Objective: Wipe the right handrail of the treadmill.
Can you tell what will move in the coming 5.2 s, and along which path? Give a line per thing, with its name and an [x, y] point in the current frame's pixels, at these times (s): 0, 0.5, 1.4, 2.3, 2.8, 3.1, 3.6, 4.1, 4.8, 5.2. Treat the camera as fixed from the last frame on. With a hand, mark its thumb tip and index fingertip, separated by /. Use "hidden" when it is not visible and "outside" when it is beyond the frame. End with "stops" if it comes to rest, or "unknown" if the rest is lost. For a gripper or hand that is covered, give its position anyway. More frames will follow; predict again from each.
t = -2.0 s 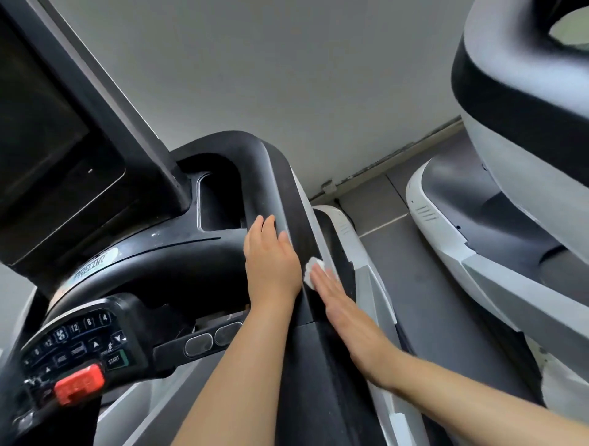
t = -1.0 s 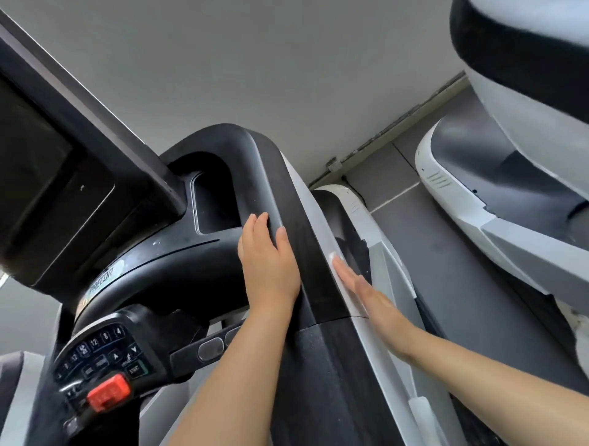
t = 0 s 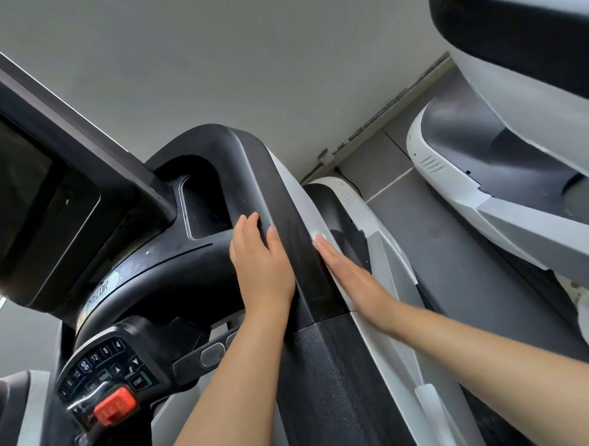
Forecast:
white wet wipe: [318, 238] [292, 205] [326, 226] [309, 200] [292, 179] [297, 183] [271, 151] [264, 149] [281, 163] [303, 187]
left hand: [266, 227]/[252, 211] [267, 227]/[253, 211] [269, 226]/[254, 209] [269, 195]/[260, 175] [271, 197]/[255, 177] [271, 197]/[253, 176] [270, 196]/[252, 174] [268, 197]/[249, 172] [269, 197]/[251, 171] [267, 199]/[253, 176]
right hand: [324, 257]/[312, 238] [298, 214]/[291, 201] [325, 224]/[324, 223] [309, 194]/[311, 208] [301, 179]/[288, 181] [300, 181]/[299, 184] [277, 153]/[265, 152] [262, 149]/[261, 149] [277, 152]/[278, 166] [308, 177]/[299, 184]

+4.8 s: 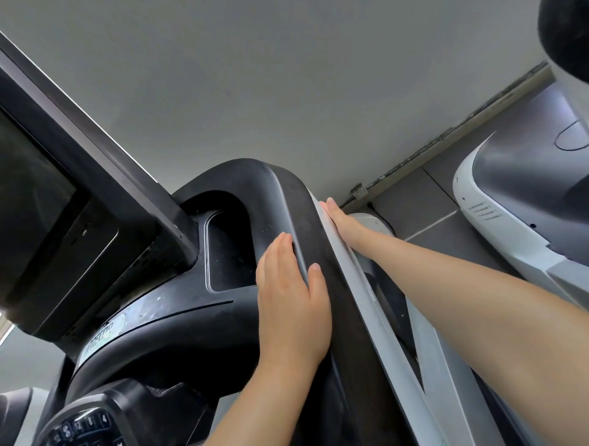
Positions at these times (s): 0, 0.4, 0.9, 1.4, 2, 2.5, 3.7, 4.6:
white wet wipe: [321, 206] [345, 236] [324, 206] [352, 248] [306, 184] [290, 183] outside hidden
left hand: [312, 260]/[291, 223] [309, 261]/[292, 228] [311, 262]/[296, 230] [309, 261]/[293, 226] [311, 259]/[287, 222] [308, 258]/[270, 220] outside unknown
right hand: [320, 195]/[317, 208] [353, 226]/[340, 230] [340, 184]/[312, 201] [360, 223]/[341, 235] [305, 153]/[291, 184] [291, 170]/[276, 179] outside unknown

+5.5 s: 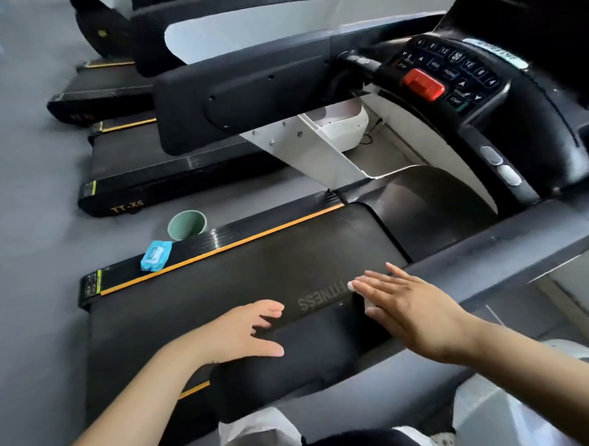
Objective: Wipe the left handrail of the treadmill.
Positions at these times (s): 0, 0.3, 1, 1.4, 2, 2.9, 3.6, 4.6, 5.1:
white wet wipe: [355, 288] [351, 297] [337, 297] [352, 297] [358, 293] [349, 308] [347, 303] [396, 282] [494, 283]
left hand: [284, 350]/[288, 304] [281, 356]/[286, 317] [283, 355]/[288, 326] [313, 344]/[309, 305] [335, 331]/[328, 294] [334, 331]/[326, 296] [336, 330]/[326, 289] [337, 337]/[316, 273] [443, 302]/[434, 249]
right hand: [364, 299]/[355, 287] [370, 322]/[348, 300] [352, 322]/[340, 302] [364, 315]/[353, 307] [365, 301]/[355, 291] [331, 302]/[337, 302] [330, 304]/[335, 302] [374, 288]/[384, 280] [480, 280]/[489, 275]

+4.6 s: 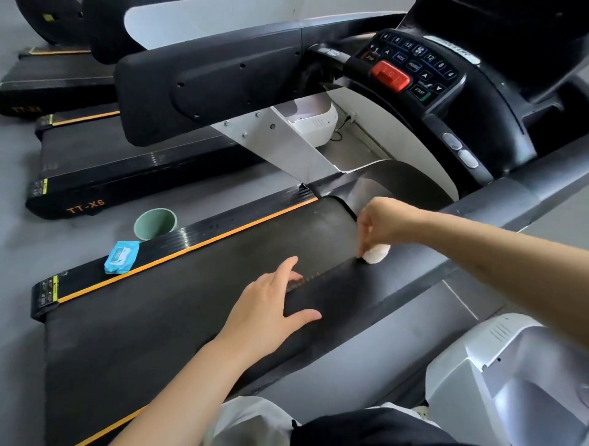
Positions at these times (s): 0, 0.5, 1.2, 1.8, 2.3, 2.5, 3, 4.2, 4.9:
white wet wipe: [375, 252] [461, 248] [470, 204] [482, 204] [440, 226] [439, 221] [294, 284] hidden hidden
left hand: [322, 305]/[300, 247] [418, 266]/[409, 220] [425, 266]/[419, 222] [428, 265]/[416, 224] [428, 263]/[416, 225] [424, 261]/[409, 221] [245, 290]/[256, 282] [176, 362]/[197, 338] [188, 355]/[198, 319]
right hand: [355, 259]/[364, 250] [449, 247]/[457, 240] [465, 196]/[471, 202] [481, 197]/[484, 209] [440, 215]/[439, 227] [443, 228]/[440, 232] [292, 286]/[295, 296] [189, 379]/[185, 359] [184, 342]/[180, 351]

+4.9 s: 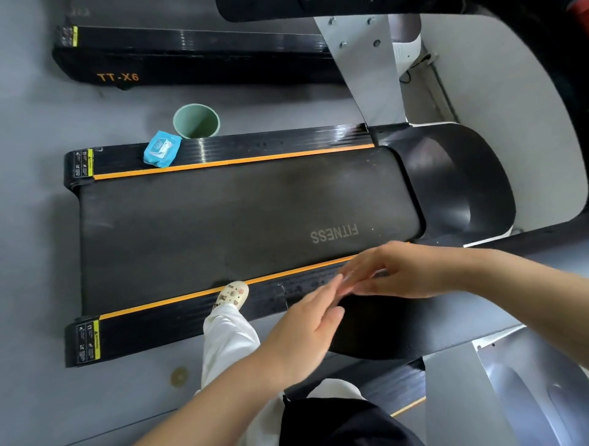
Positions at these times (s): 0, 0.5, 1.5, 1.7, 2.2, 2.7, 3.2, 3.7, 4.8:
white wet wipe: hidden [319, 288] [303, 289] [296, 292] [370, 289] [387, 287] [353, 282] [425, 264] [360, 273]
left hand: [334, 301]/[341, 265] [308, 284]/[329, 288] [291, 277]/[307, 284] [281, 281]/[302, 282] [370, 305]/[381, 275] [381, 304]/[401, 276] [340, 282]/[361, 274] [417, 282]/[442, 261] [374, 265]/[365, 279]
right hand: [346, 292]/[332, 297] [384, 255]/[375, 260] [384, 255]/[376, 254] [385, 252]/[374, 250] [384, 250]/[373, 248] [451, 242]/[436, 246] [501, 244]/[539, 229] [508, 254]/[548, 236] [506, 253]/[535, 239]

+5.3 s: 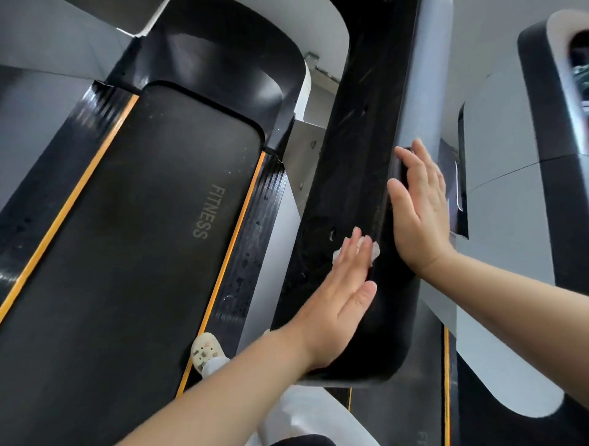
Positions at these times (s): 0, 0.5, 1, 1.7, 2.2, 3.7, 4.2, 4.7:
white wet wipe: [357, 253] [345, 309] [359, 214] [352, 239] [373, 186] [324, 228] [312, 232] [306, 250]
left hand: [373, 280]/[365, 234] [364, 353]/[355, 292] [383, 234]/[367, 198] [374, 269]/[365, 226] [391, 199]/[382, 162] [342, 233]/[332, 206] [323, 233]/[314, 221] [319, 255]/[311, 242]
right hand: [397, 179]/[397, 146] [388, 123]/[420, 91] [384, 118]/[417, 83] [385, 121]/[416, 84] [385, 116]/[416, 84] [363, 189]/[378, 144] [361, 188]/[375, 145] [359, 189]/[372, 147]

